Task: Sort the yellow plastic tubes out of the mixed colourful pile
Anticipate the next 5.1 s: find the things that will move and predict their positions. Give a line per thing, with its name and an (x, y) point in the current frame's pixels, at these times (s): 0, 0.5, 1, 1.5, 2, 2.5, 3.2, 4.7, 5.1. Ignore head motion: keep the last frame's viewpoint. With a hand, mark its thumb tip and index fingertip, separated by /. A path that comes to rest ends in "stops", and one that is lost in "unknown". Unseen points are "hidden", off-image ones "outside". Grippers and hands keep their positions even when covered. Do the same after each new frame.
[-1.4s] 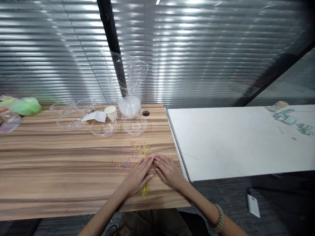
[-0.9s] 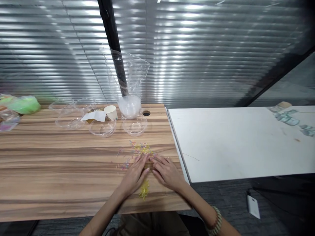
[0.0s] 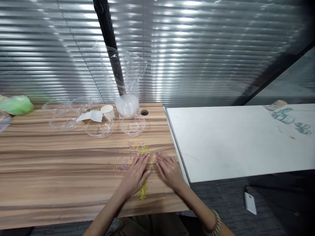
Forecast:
pile of yellow plastic tubes: (143, 192) (143, 192) (143, 192) (143, 192) (143, 192) (143, 192) (143, 192) (144, 189) (148, 184)
left hand: (150, 172)/(151, 156) (147, 175)/(150, 160) (149, 184)/(155, 167) (142, 170)/(148, 161) (144, 169)/(148, 162) (148, 174)/(153, 164) (144, 166)/(151, 165) (148, 198)/(152, 174) (152, 189)/(159, 173)
right hand: (158, 164)/(155, 162) (155, 168)/(151, 164) (155, 168)/(151, 162) (155, 170)/(150, 161) (159, 167)/(154, 163) (157, 175)/(152, 175) (157, 184)/(149, 183) (156, 193)/(149, 183) (159, 182)/(154, 170)

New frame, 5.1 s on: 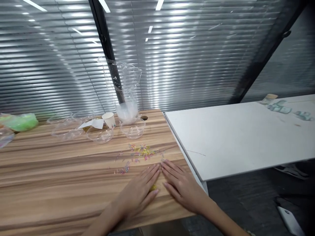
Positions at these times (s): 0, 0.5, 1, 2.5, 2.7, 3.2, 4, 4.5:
mixed colourful plastic tubes: (142, 152) (142, 152) (144, 154) (149, 150) (149, 150) (145, 150) stops
left hand: (158, 192)/(164, 171) (145, 187)/(150, 169) (143, 162)/(141, 149) (148, 161)/(152, 152) (148, 162)/(152, 153) (150, 165)/(155, 161) (151, 167)/(155, 159) (150, 168)/(156, 156)
right hand: (166, 183)/(158, 169) (167, 183)/(159, 169) (163, 172)/(155, 162) (153, 145)/(148, 144) (154, 144)/(148, 144) (154, 143)/(148, 144) (153, 143)/(149, 145) (152, 145)/(148, 147)

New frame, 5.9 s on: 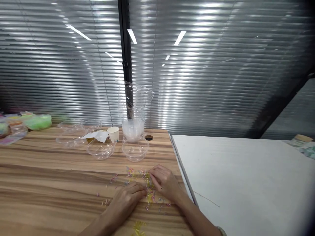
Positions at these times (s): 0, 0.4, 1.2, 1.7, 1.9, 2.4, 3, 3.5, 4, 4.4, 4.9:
mixed colourful plastic tubes: (145, 181) (145, 180) (147, 184) (147, 187) (146, 188) (146, 188) (145, 187) (147, 187) (147, 187) (143, 187) (137, 183)
left hand: (145, 195)/(150, 196) (144, 194)/(151, 197) (139, 191)/(146, 194) (139, 202)/(143, 182) (135, 211)/(141, 187) (128, 191)/(135, 186) (130, 189)/(138, 186) (139, 196)/(144, 184) (138, 194)/(142, 192) (129, 199)/(134, 183) (125, 203)/(127, 198)
right hand: (152, 175)/(147, 177) (152, 174)/(147, 178) (153, 174)/(149, 176) (157, 172)/(152, 173) (157, 171)/(153, 172) (157, 173)/(153, 173) (157, 173)/(153, 173) (156, 173)/(152, 174) (156, 173)/(153, 174) (155, 177)/(151, 179) (140, 214)/(133, 200)

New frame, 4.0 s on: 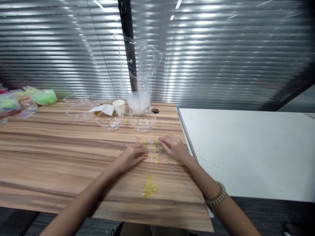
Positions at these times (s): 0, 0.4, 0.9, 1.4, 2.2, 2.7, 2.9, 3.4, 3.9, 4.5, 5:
mixed colourful plastic tubes: (154, 151) (150, 151) (145, 148) (144, 149) (145, 152) (147, 150) (147, 151) (149, 152) (148, 147) stops
left hand: (146, 156)/(149, 155) (139, 160)/(142, 149) (136, 162)/(137, 159) (132, 158)/(137, 161) (134, 156)/(138, 157) (138, 162)/(139, 162) (138, 162)/(140, 163) (138, 159)/(140, 162) (151, 163)/(156, 155) (150, 165)/(156, 154) (153, 169)/(162, 159)
right hand: (162, 141)/(159, 142) (162, 144)/(158, 146) (148, 169)/(142, 161) (152, 170)/(145, 166) (151, 178)/(144, 174) (143, 174)/(139, 169) (143, 174)/(140, 171) (150, 183)/(145, 180) (163, 176)/(155, 167) (161, 179)/(155, 170) (163, 181)/(156, 175)

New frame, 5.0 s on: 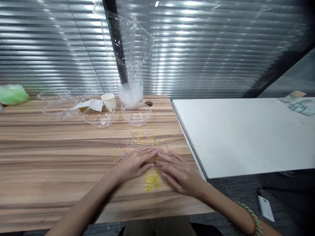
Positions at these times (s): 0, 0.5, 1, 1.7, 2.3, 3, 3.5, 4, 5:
mixed colourful plastic tubes: (145, 144) (143, 145) (144, 149) (144, 149) (144, 149) (138, 147) (134, 146) (137, 146) (141, 146)
left hand: (153, 163)/(161, 152) (154, 168)/(165, 163) (146, 179)/(157, 167) (136, 176)/(138, 156) (126, 180)/(121, 157) (118, 157)/(118, 137) (119, 137)/(118, 122) (115, 132)/(116, 120) (110, 129)/(113, 120)
right hand: (165, 174)/(156, 169) (165, 177)/(158, 177) (167, 168)/(160, 166) (168, 168)/(161, 167) (174, 172)/(167, 172) (140, 169)/(130, 162) (129, 157)/(125, 149) (128, 158)/(123, 151) (143, 172)/(135, 160)

